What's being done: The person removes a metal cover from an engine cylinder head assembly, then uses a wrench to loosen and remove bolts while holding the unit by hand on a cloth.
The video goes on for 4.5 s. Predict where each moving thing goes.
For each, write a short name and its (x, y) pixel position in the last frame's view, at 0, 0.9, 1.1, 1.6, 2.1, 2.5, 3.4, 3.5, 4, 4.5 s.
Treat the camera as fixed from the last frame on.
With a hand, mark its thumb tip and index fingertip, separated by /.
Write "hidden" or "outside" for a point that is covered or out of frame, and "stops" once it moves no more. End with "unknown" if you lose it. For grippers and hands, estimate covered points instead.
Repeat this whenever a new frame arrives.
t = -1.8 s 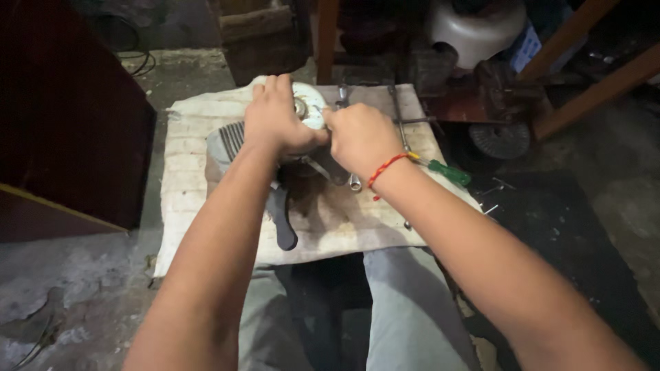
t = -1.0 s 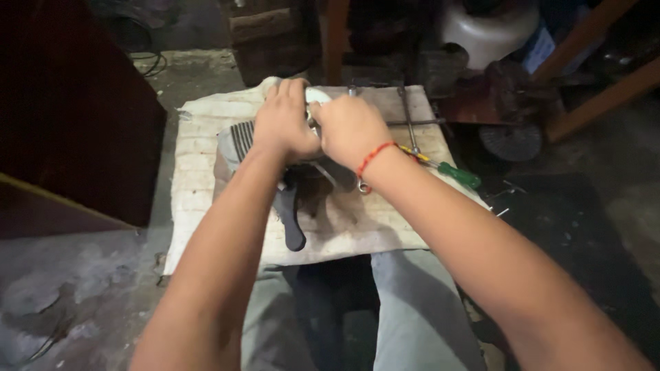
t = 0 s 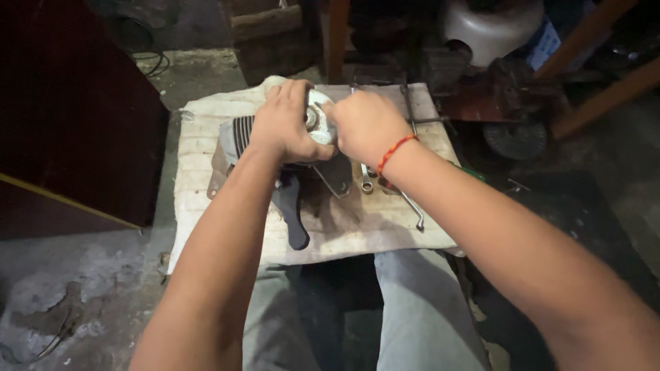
small thin metal screwdriver: (321, 107) (331, 116) (328, 112) (328, 112) (329, 111) (328, 110) (324, 113) (325, 113) (324, 124) (351, 131)
round white metal engine cover: (313, 117) (313, 116) (313, 116) (314, 117) (315, 118) (315, 115) (315, 118) (315, 118) (315, 118) (321, 105)
left hand: (329, 149)/(308, 89) (328, 152)/(307, 89) (327, 149)/(305, 85) (330, 147)/(303, 82) (330, 149)/(306, 87) (328, 146)/(307, 89) (332, 150)/(307, 90) (333, 147)/(309, 89) (329, 149)/(306, 90) (327, 129)/(311, 84)
right hand: (344, 128)/(332, 117) (355, 146)/(339, 126) (347, 130)/(331, 118) (360, 144)/(362, 144) (348, 129)/(333, 115) (344, 132)/(333, 119) (349, 130)/(336, 122) (350, 131)/(333, 119) (343, 144)/(330, 127) (324, 125)/(313, 114)

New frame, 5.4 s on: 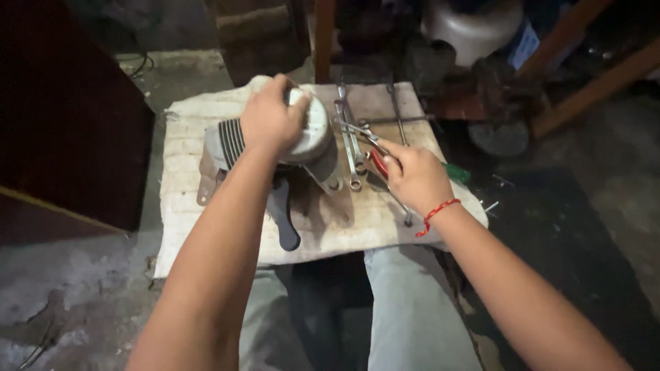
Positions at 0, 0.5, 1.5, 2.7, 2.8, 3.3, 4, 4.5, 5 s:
small thin metal screwdriver: (373, 141) (390, 149) (368, 181) stops
round white metal engine cover: (307, 126) (298, 126) (298, 126) (297, 119) stops
left hand: (310, 97)/(291, 90) (284, 80)/(286, 89) (283, 81)/(280, 88) (277, 84)/(279, 93) (278, 84)/(279, 93) (280, 83)/(280, 92) stops
right hand: (386, 159)/(378, 143) (399, 164)/(400, 151) (400, 170)/(404, 159) (297, 181)/(304, 126) (276, 191)/(302, 126) (284, 190)/(311, 112) (318, 121)/(308, 84) (319, 142)/(304, 90) (306, 148)/(306, 132)

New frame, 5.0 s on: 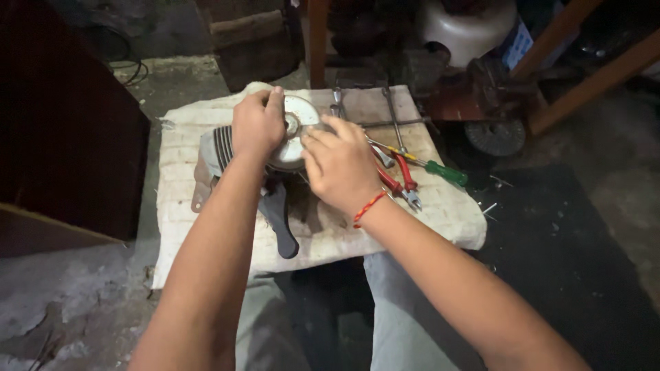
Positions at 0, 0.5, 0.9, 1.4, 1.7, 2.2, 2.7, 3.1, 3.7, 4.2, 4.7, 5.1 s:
right hand: (305, 156)/(304, 139) (310, 136)/(309, 130) (305, 126)/(300, 108) (315, 142)/(309, 141) (306, 123)/(300, 122) (308, 133)/(302, 134) (312, 132)/(310, 133) (300, 137)/(297, 136) (316, 153)/(301, 154) (314, 143)/(298, 146) (315, 143)/(300, 148) (300, 157)/(286, 162)

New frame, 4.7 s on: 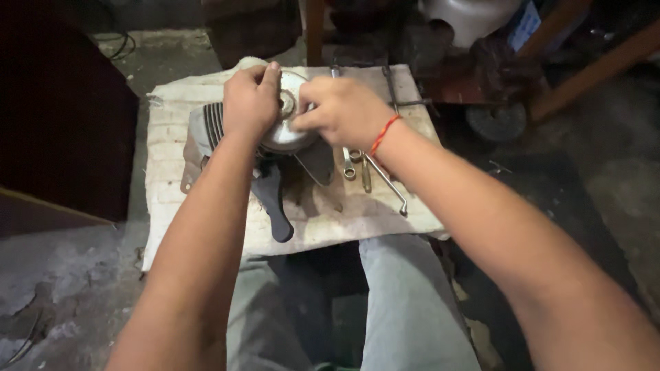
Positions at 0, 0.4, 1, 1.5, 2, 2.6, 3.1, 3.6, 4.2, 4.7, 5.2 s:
round white metal engine cover: (288, 108) (290, 93) (289, 107) stops
right hand: (315, 121)/(299, 126) (299, 135)/(284, 141) (308, 101)/(308, 99) (299, 102)/(303, 102) (295, 107)/(298, 105) (299, 97)/(305, 96) (299, 96)/(303, 94) (299, 86)/(301, 86) (309, 120)/(303, 88) (317, 124)/(298, 89) (302, 150)/(299, 103)

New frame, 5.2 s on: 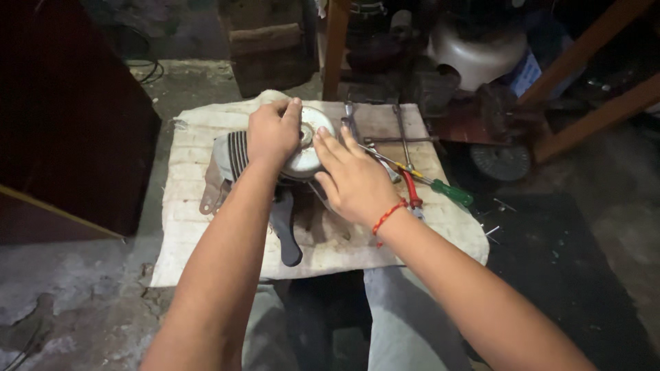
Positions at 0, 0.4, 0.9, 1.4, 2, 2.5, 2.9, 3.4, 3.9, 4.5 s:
right hand: (319, 177)/(319, 135) (288, 197)/(319, 129) (283, 194)/(315, 118) (295, 156)/(319, 106) (337, 130)/(337, 118) (331, 128)/(330, 112) (324, 134)/(328, 120) (316, 134)/(327, 133) (309, 149)/(320, 152) (309, 141)/(321, 144)

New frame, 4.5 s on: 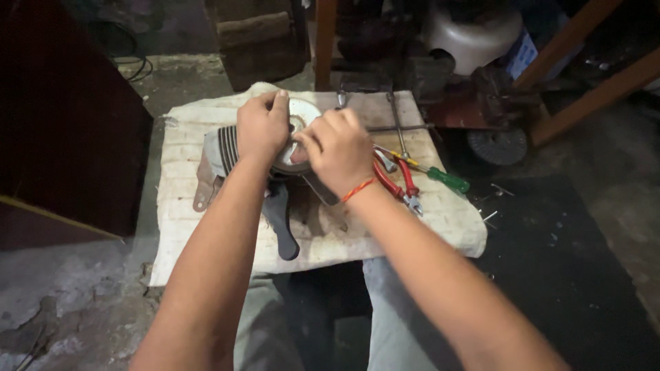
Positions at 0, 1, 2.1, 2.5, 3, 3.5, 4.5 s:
left hand: (283, 89)/(283, 94) (283, 89)/(282, 95) (271, 79)/(282, 112) (273, 74)/(280, 108) (275, 76)/(280, 107) (274, 76)/(282, 109) (277, 80)/(281, 98)
right hand: (299, 132)/(312, 134) (313, 142)/(314, 125) (291, 141)/(295, 102) (313, 172)/(314, 126) (292, 141)/(300, 102) (284, 135)/(298, 95) (317, 174)/(309, 132)

